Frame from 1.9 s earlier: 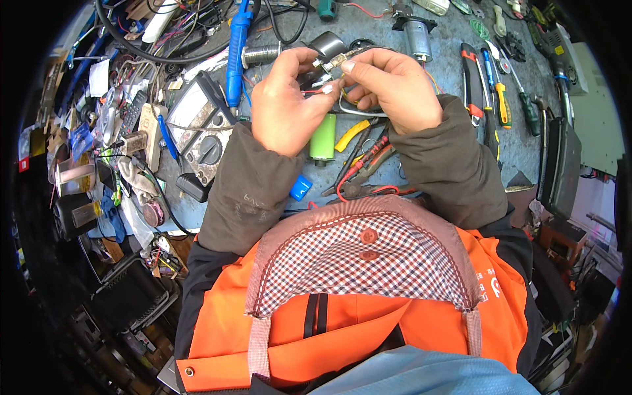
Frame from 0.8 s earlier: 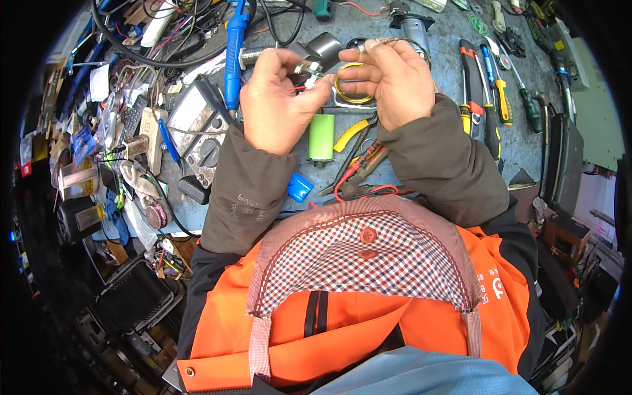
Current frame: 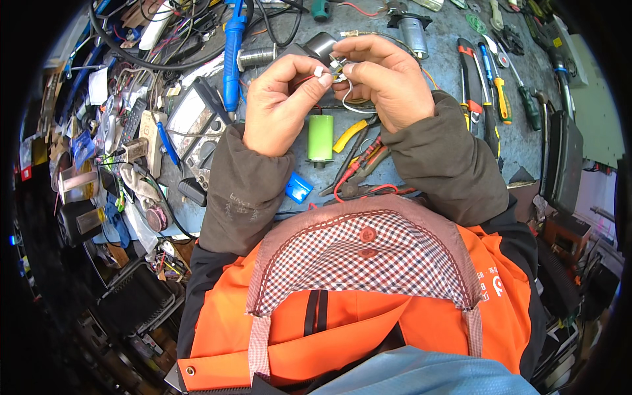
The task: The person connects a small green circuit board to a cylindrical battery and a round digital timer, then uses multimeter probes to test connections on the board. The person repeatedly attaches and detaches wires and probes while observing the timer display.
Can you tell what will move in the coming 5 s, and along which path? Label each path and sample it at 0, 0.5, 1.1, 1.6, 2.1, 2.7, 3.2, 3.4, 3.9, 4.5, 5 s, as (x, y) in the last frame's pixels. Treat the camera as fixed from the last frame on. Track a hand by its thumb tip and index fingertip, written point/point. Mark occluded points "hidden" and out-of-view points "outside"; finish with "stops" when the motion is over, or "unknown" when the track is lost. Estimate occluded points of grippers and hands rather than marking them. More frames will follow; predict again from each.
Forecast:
small round green circuit board: (338, 69) (337, 68) (330, 66) (324, 67) (321, 69) (320, 69) (317, 76) (324, 74) (334, 74) (334, 64) (334, 58)
red and black multimeter probes: (360, 159) (360, 159) (360, 159) (360, 159) (360, 159) (360, 159) (360, 159) (360, 159) (360, 159) (358, 175) (381, 162)
left hand: (327, 80)/(326, 74) (314, 83)/(318, 79) (304, 66)/(319, 78) (306, 66)/(309, 78) (311, 66)/(307, 80) (310, 67)/(305, 79) (309, 69)/(308, 82) (311, 63)/(316, 71) (326, 82)/(324, 78) (325, 79)/(325, 72) (326, 75)/(326, 68)
right hand: (349, 66)/(337, 47) (349, 63)/(335, 53) (346, 61)/(331, 55) (340, 63)/(327, 61) (332, 71)/(323, 63) (331, 72)/(319, 62) (328, 79)/(316, 69) (330, 78)/(320, 57) (352, 75)/(345, 56) (372, 172)/(361, 163) (367, 161)/(364, 152)

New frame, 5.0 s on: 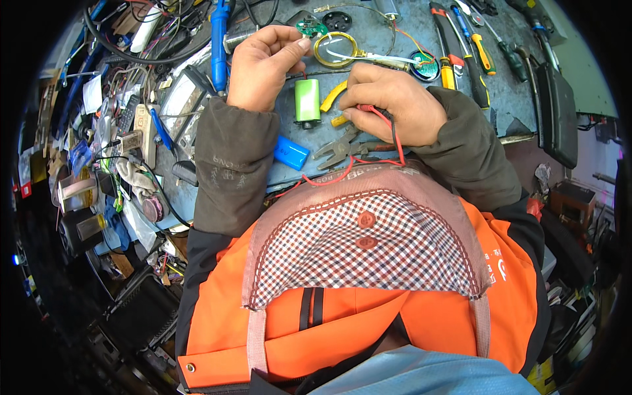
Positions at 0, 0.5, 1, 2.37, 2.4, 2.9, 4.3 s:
small round green circuit board: (311, 28) (313, 28) (293, 21) (311, 29) (311, 29) (300, 28) (309, 37)
red and black multimeter probes: (367, 108) (365, 18) (368, 19) (366, 16) (366, 16) (379, 12) (356, 23)
left hand: (305, 42)/(305, 38) (308, 44)/(307, 39) (277, 35)/(283, 30) (305, 45)/(305, 38) (305, 45)/(305, 38) (291, 41)/(289, 34) (307, 55)/(309, 43)
right hand: (355, 115)/(350, 106) (361, 13)/(342, 3) (375, 10)/(363, 7) (378, 9)/(353, 3) (380, 9)/(354, 2) (386, 5)/(368, 1) (371, 10)/(348, 14)

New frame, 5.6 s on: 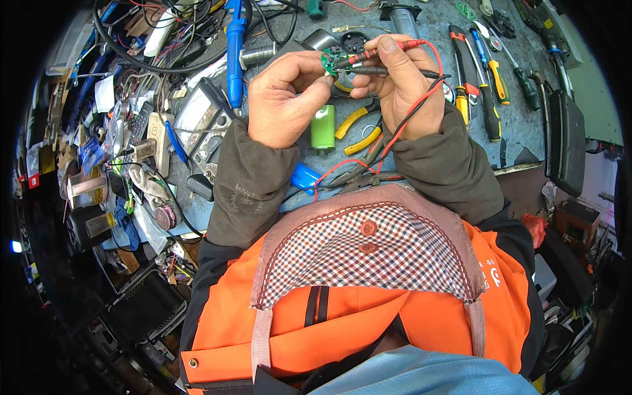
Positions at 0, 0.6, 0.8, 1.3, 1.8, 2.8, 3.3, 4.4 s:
small round green circuit board: (333, 61) (334, 61) (330, 58) (328, 57) (309, 49) (300, 39) (313, 38) (323, 46)
red and black multimeter probes: (377, 61) (378, 61) (392, 53) (412, 64) (365, 99) (354, 107) (346, 100) (371, 91)
left hand: (326, 82)/(329, 69) (326, 81)/(331, 68) (324, 79)/(324, 68) (321, 75)/(324, 62) (301, 64)/(299, 57) (297, 53)/(293, 49) (305, 58)/(302, 48) (318, 64)/(316, 58)
right hand: (390, 42)/(367, 44) (389, 43)/(370, 44) (404, 50)/(391, 39) (382, 58)/(373, 41) (347, 102)/(338, 85) (323, 112)/(307, 91) (332, 110)/(338, 98) (352, 80)/(338, 77)

